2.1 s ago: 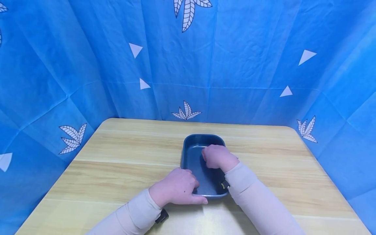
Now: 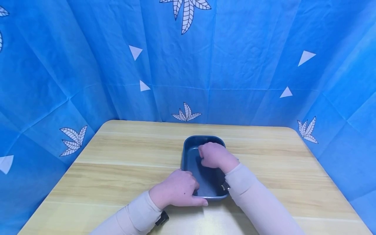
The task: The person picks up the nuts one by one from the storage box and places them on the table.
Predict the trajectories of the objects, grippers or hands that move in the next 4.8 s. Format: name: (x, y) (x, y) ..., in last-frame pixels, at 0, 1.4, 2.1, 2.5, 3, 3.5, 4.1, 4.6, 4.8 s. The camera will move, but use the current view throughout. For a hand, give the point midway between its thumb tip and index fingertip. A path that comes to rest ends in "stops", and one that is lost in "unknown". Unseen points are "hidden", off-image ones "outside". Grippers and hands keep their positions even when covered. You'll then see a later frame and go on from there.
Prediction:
silver hex nut: hidden hidden hidden (228, 148) (235, 149) (240, 152) (240, 156) hidden hidden
right hand: (201, 160) (210, 153) (223, 149) (228, 149) (235, 150) (239, 154) (240, 159) (239, 158) (237, 155)

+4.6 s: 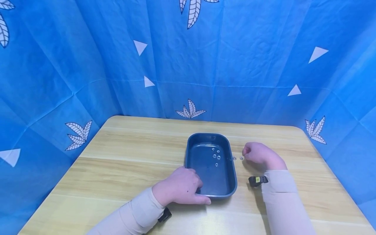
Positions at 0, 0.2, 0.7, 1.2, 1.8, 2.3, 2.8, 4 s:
right hand: (243, 157) (242, 154) (242, 152) (238, 149) (228, 150) (221, 150) (213, 152) (210, 164)

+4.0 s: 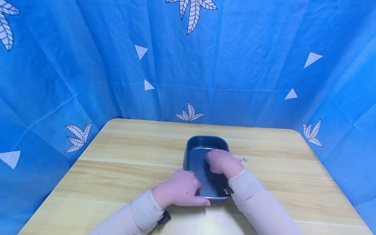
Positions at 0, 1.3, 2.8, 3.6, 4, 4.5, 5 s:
right hand: (209, 166) (208, 163) (210, 160) (213, 156) (217, 155) (226, 151) (237, 149)

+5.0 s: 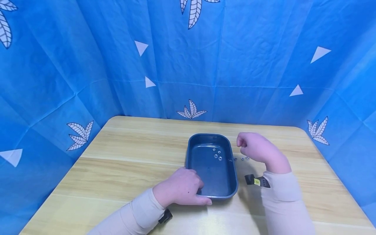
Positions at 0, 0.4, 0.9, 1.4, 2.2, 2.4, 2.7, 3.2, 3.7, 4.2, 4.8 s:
small silver hex nut: hidden (248, 146) (251, 151) (251, 155) hidden hidden hidden hidden (255, 159) stops
right hand: (240, 148) (248, 148) (253, 153) (251, 157) (251, 158) (251, 158) (250, 158) (248, 156) (249, 154) (246, 150) (236, 149)

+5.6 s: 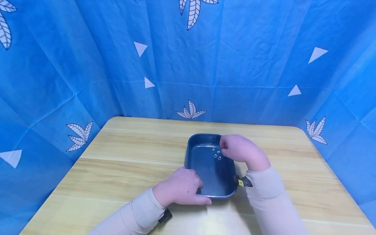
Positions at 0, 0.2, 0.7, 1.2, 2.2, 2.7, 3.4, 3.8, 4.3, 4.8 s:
right hand: (221, 150) (216, 151) (211, 153) (209, 156) (211, 157) (211, 156) (209, 157) (210, 158) (210, 158) (210, 155)

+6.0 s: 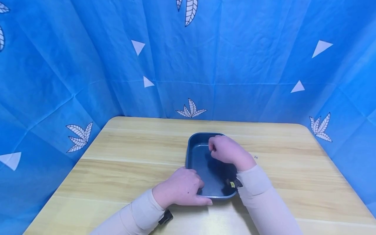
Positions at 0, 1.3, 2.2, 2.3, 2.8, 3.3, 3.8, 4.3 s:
silver hex nut: hidden (230, 142) (242, 145) (241, 147) (239, 152) hidden hidden hidden
right hand: (211, 151) (229, 143) (242, 146) (241, 148) (240, 154) (236, 160) stops

